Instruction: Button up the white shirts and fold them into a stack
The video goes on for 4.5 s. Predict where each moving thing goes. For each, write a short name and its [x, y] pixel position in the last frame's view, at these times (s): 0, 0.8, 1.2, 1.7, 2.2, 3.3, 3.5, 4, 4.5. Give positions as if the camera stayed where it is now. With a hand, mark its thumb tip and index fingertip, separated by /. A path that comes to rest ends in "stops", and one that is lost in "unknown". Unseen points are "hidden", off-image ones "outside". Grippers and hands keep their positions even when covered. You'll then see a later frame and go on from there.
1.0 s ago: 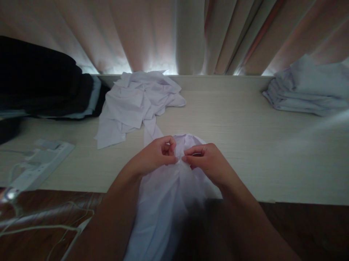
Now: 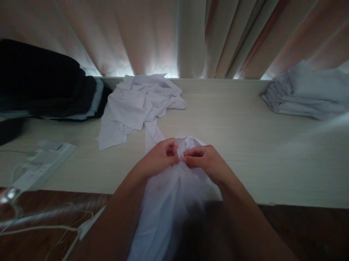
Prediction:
left hand: [181, 161]/[175, 154] [180, 160]/[174, 153] [183, 160]/[174, 152] [182, 157]/[180, 153] [180, 157]/[181, 144] [180, 156]/[184, 145] [178, 154]/[182, 145] stops
right hand: [186, 160]/[183, 161] [188, 159]/[182, 157] [187, 158]/[186, 156] [186, 157]/[184, 156] [181, 157]/[180, 156] [184, 154]/[185, 158] [183, 154]/[185, 156] [182, 160]/[187, 164] [185, 162]/[194, 165]

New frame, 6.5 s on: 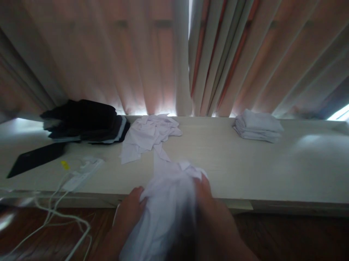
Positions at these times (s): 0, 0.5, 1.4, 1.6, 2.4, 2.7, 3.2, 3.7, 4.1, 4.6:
white button-up shirt: [166, 203] [182, 175] [182, 176] [181, 174] stops
right hand: [198, 179]/[193, 178] [188, 136]/[192, 131] [190, 155]/[190, 156] [185, 149]/[183, 149] [183, 156]/[181, 152] [182, 156]/[180, 153] stops

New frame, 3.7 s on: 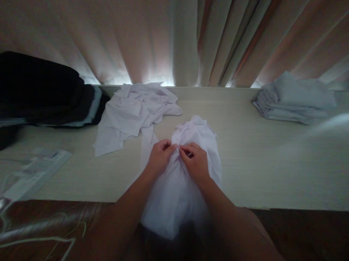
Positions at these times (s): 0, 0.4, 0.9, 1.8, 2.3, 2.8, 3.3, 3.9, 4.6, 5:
left hand: [177, 145]/[173, 151] [177, 145]/[175, 152] [179, 147]/[176, 154] [179, 150]/[179, 155] [177, 150]/[177, 157] [178, 149]/[177, 157] [177, 151]/[177, 157] stops
right hand: [181, 150]/[178, 149] [182, 148]/[179, 147] [183, 147]/[179, 148] [182, 151]/[180, 149] [178, 151]/[177, 150] [181, 151]/[180, 149] [182, 153]/[180, 152] [183, 153]/[181, 153] [182, 154]/[181, 154] [182, 154]/[182, 155]

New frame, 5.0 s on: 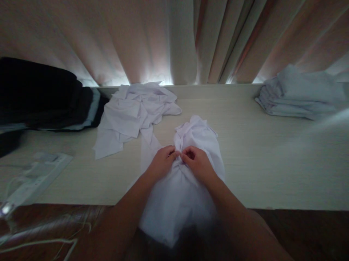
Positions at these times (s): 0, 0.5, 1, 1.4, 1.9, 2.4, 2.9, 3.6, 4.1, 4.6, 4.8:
left hand: [178, 152]/[174, 159] [177, 155]/[177, 160] [182, 154]/[179, 156] [181, 156]/[180, 156] [177, 154]/[179, 154] [178, 155]/[179, 157] [179, 155]/[179, 158] [178, 153]/[179, 157] [182, 159]/[177, 160] [177, 152]/[173, 157] [177, 154]/[174, 158]

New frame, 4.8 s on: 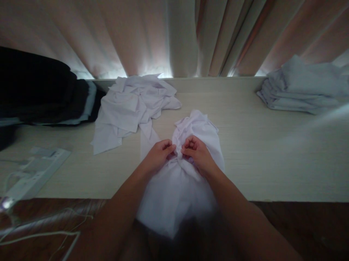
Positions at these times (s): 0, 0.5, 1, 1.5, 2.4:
white button-up shirt: [180, 177] [180, 177] [179, 176] [174, 180] [181, 179]
left hand: [177, 149]/[174, 153] [176, 147]/[176, 154] [171, 148]/[168, 154] [151, 171]/[145, 174] [178, 157]/[176, 163]
right hand: [183, 151]/[187, 147] [186, 150]/[190, 145] [191, 141]/[195, 146] [195, 171]/[207, 172] [182, 163]/[181, 158]

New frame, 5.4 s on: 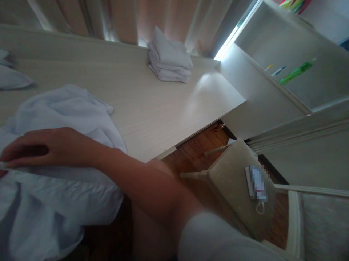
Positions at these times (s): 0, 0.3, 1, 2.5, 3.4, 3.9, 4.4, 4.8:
white button-up shirt: [57, 181] [46, 183] [30, 184] [9, 189] [19, 194] [27, 197] [24, 196] [8, 192]
right hand: [13, 137]/[22, 146] outside/[13, 157] outside outside/[14, 159] [19, 121]/[40, 128] [63, 182]/[81, 179] [29, 170]/[44, 171] outside/[1, 162]

